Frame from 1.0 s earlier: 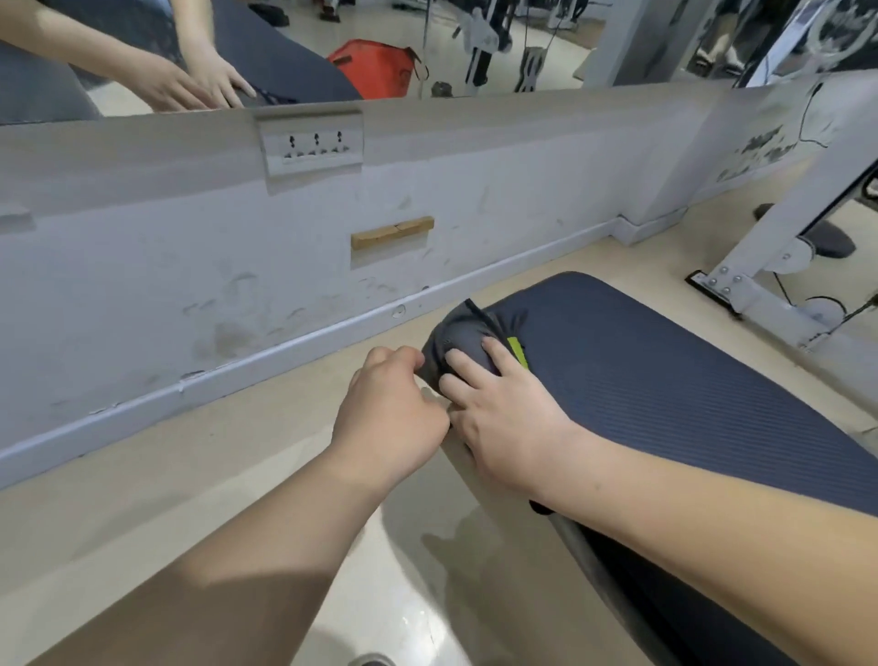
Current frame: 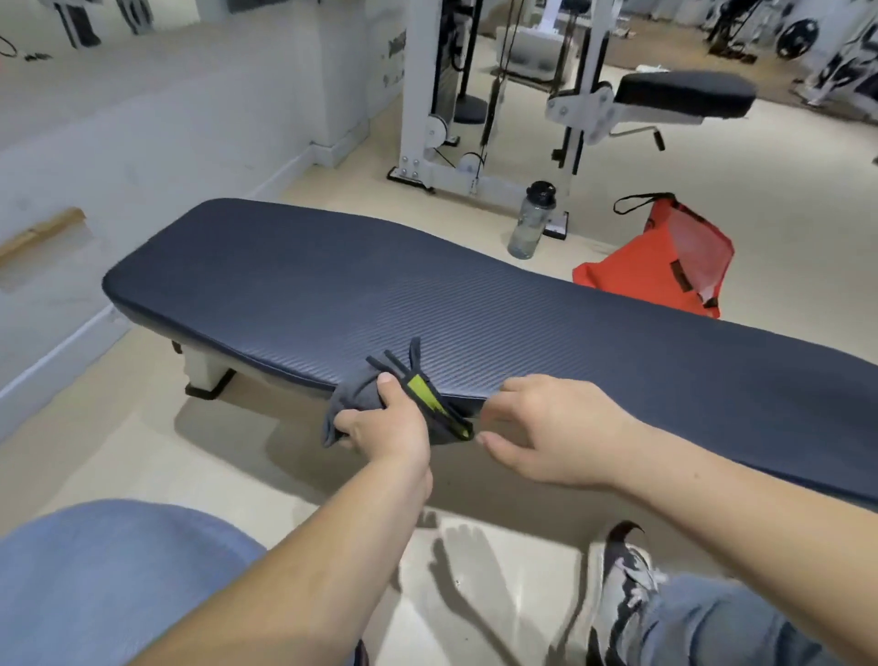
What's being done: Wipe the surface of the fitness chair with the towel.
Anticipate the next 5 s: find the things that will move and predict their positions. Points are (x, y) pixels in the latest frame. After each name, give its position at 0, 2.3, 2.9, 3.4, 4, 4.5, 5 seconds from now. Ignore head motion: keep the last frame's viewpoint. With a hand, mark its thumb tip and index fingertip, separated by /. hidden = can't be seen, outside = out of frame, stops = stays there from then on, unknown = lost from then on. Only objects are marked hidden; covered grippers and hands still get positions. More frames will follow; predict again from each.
gray and green towel: (395, 401) hidden outside outside (788, 332) (601, 288) (489, 244)
left hand: (377, 371)/(356, 406) (853, 470)/(846, 474) (840, 432)/(836, 423) (872, 435)/(859, 420) (764, 356)/(777, 358) (568, 302)/(574, 295) (428, 257)/(435, 250)

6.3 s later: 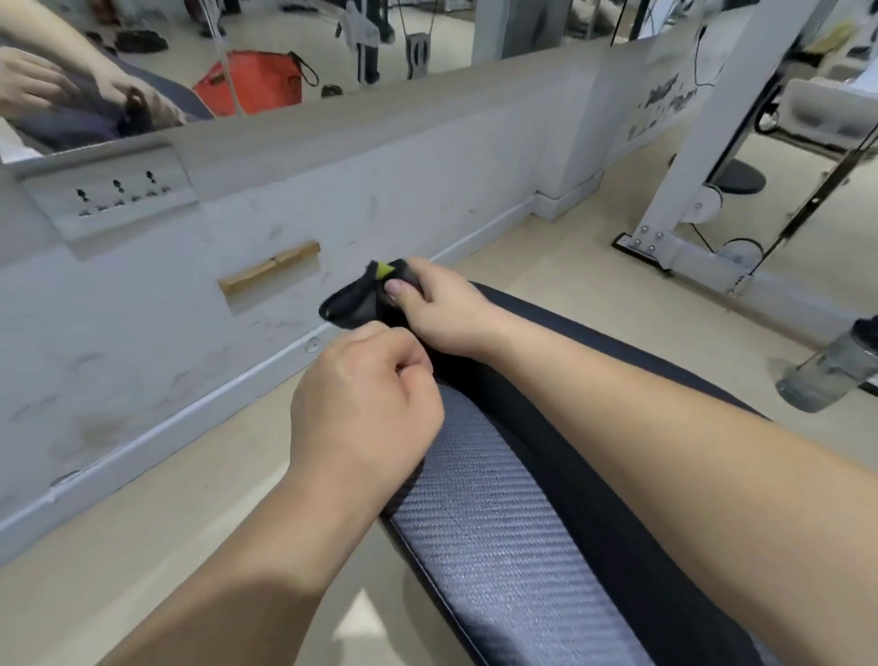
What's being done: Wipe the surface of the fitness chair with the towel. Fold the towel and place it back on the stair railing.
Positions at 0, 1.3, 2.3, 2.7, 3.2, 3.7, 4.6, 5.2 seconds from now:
gray and green towel: (370, 295) outside outside outside outside outside hidden outside
left hand: (404, 371)/(425, 378) outside outside outside outside unknown
right hand: (390, 287)/(398, 300) outside outside outside outside unknown

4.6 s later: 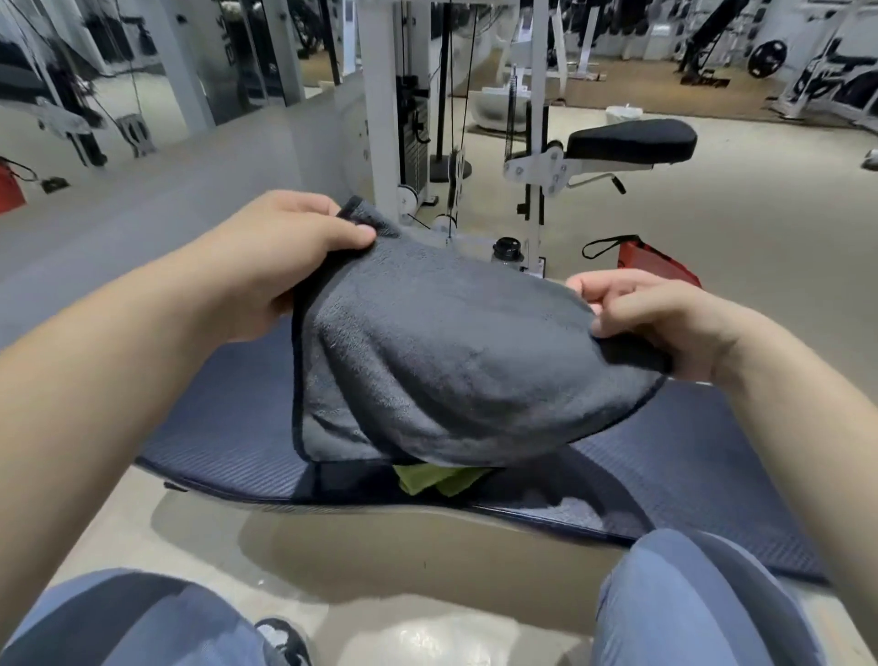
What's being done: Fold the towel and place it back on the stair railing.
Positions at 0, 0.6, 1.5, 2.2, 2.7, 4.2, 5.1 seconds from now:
gray and green towel: (453, 357) (434, 435) (418, 455) (427, 443) (403, 291) (438, 438) (698, 185)
left hand: (381, 235)/(366, 239) (367, 497)/(369, 481) (322, 490)/(315, 492) (363, 367)/(356, 372) (265, 216)/(289, 232) (366, 429)/(342, 395) (667, 158)/(617, 213)
right hand: (593, 344)/(561, 330) (502, 494)/(507, 468) (482, 480)/(491, 487) (500, 346)/(512, 349) (534, 228)/(556, 221) (501, 396)/(523, 384) (756, 167)/(723, 191)

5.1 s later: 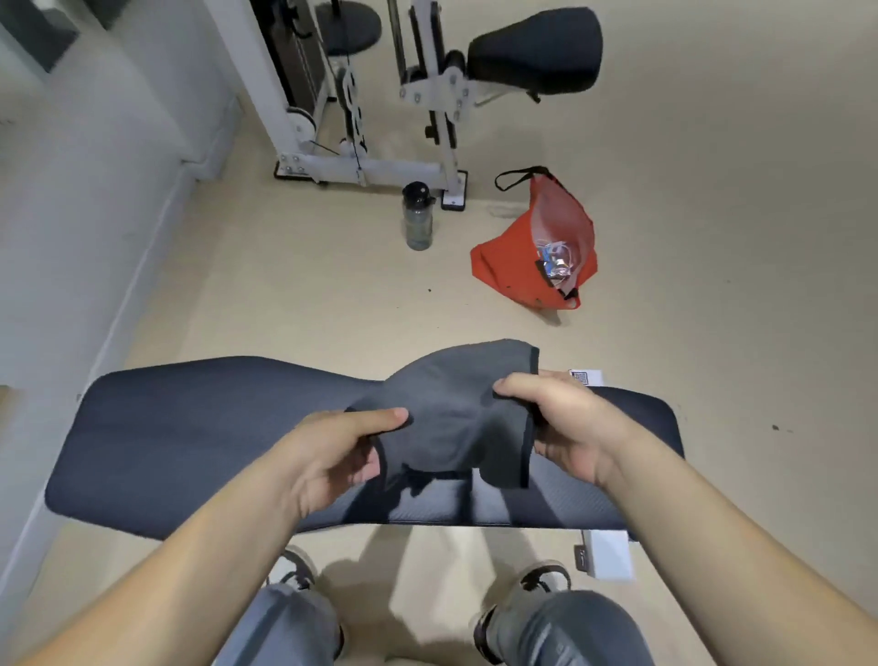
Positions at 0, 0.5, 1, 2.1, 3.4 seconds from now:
gray and green towel: (456, 412) outside hidden hidden hidden
left hand: (418, 427)/(408, 423) outside unknown
right hand: (495, 396)/(484, 395) outside unknown

